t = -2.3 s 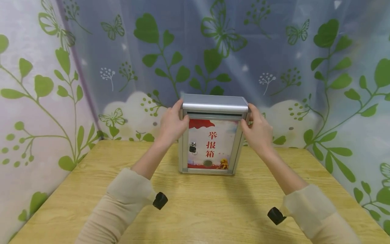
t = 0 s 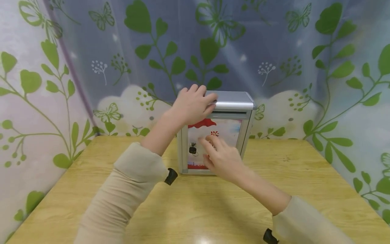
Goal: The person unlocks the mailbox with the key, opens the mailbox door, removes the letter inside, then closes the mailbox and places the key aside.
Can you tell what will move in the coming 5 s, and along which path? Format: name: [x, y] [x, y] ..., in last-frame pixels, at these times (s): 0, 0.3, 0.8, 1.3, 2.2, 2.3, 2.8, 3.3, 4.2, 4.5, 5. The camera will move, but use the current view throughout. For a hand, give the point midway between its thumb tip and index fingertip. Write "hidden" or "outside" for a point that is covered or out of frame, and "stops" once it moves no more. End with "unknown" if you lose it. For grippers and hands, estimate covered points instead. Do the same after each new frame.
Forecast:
key with black head: [193, 150] [193, 149] [192, 147] [191, 150] [194, 155] [197, 157] [206, 170] [219, 180] [253, 185] hidden hidden
right hand: [203, 145] [191, 150] [191, 148] [192, 150] [193, 154] [193, 157] [202, 170] [215, 178] [242, 184] [247, 183] [253, 185]

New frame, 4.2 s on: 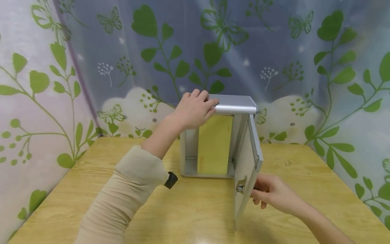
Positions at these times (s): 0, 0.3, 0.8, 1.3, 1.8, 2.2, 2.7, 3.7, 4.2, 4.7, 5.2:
yellow envelope: [215, 144] [215, 144] [215, 144] [215, 144] [215, 144] [217, 145] [219, 145] [215, 149] [206, 172] [194, 197] [200, 199]
left hand: [216, 107] [216, 107] [216, 107] [218, 129] [216, 139] [206, 131] [202, 132] [210, 133] [206, 152] [206, 179] [211, 178]
right hand: [244, 186] [249, 186] [256, 188] [258, 188] stops

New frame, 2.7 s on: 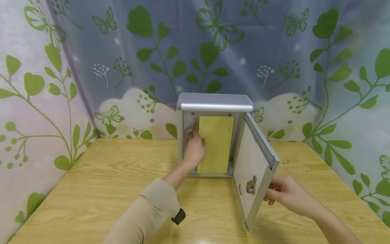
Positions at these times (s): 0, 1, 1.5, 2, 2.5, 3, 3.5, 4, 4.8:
yellow envelope: [215, 144] [210, 149] [201, 171] [191, 197] [198, 199] [203, 199] stops
left hand: [200, 131] [207, 132] [204, 151] [204, 178] [209, 177] [210, 180] [210, 181] [210, 182] [212, 172]

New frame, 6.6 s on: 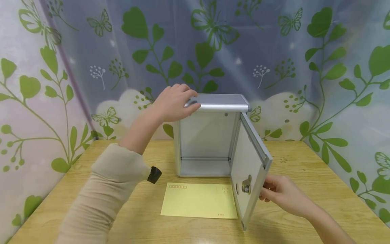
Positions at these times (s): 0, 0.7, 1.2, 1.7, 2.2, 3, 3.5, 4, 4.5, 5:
key with black head: hidden [250, 184] [212, 178] [197, 165] [191, 154] [189, 151] stops
right hand: [252, 185] [239, 185] [209, 178] [195, 165] [191, 158] [190, 152] [189, 151] [189, 150] [190, 156] [191, 155]

